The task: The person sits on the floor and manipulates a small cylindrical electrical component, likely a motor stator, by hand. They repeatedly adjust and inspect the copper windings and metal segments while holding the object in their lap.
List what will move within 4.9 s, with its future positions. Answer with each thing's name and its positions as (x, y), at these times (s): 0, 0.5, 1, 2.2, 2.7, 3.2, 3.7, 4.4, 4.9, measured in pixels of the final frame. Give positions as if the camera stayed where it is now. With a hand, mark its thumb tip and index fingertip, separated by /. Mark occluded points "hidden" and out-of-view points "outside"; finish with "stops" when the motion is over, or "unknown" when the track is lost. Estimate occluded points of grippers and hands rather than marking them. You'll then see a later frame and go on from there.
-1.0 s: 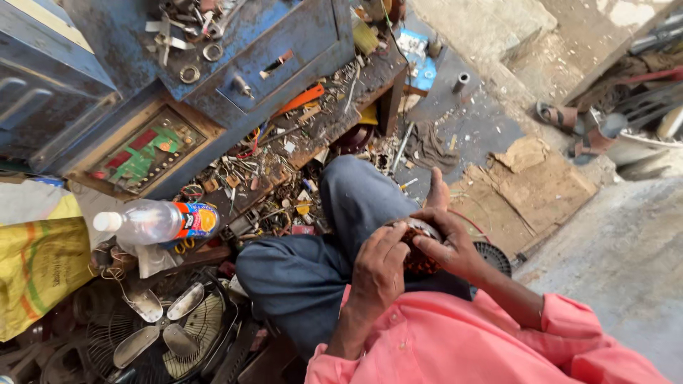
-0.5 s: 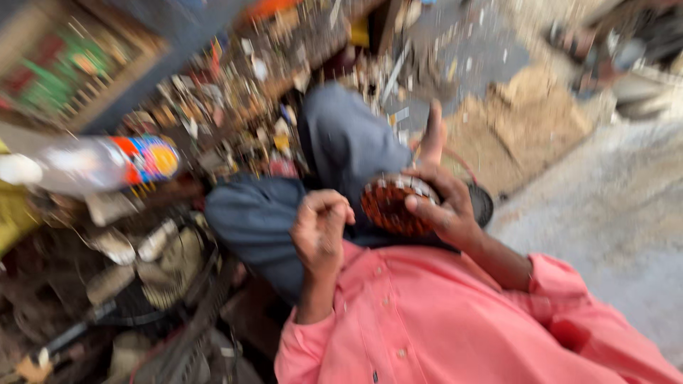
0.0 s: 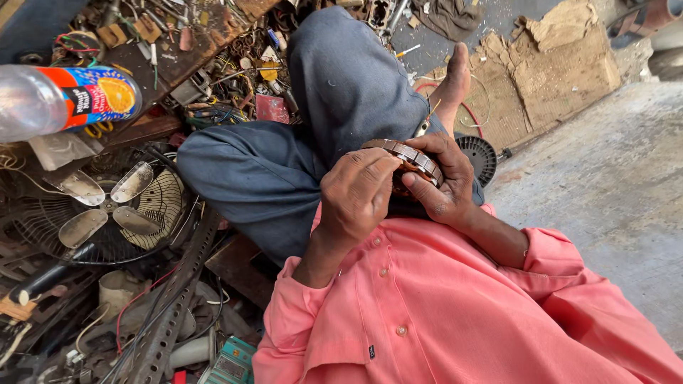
round motor stator with copper windings: (406, 167) (405, 164) (414, 166) (391, 180) stops
small brown insulating strip: hidden hidden hidden (406, 176) (403, 176) (393, 161) (387, 179) (399, 178) (399, 177)
left hand: (391, 168)/(394, 157) (402, 181)/(399, 155) (394, 164)/(398, 148) (378, 184)/(373, 180) (403, 192)/(396, 184) (394, 183)/(386, 165) (391, 188)/(393, 176) (389, 184)/(387, 172) (400, 188)/(397, 175)
right hand: (406, 177)/(411, 145) (399, 178)/(407, 148) (396, 177)/(405, 147) (429, 176)/(427, 169) (421, 182)/(418, 164) (407, 190)/(399, 163) (407, 186)/(408, 173) (410, 188)/(408, 170) (414, 190)/(410, 171)

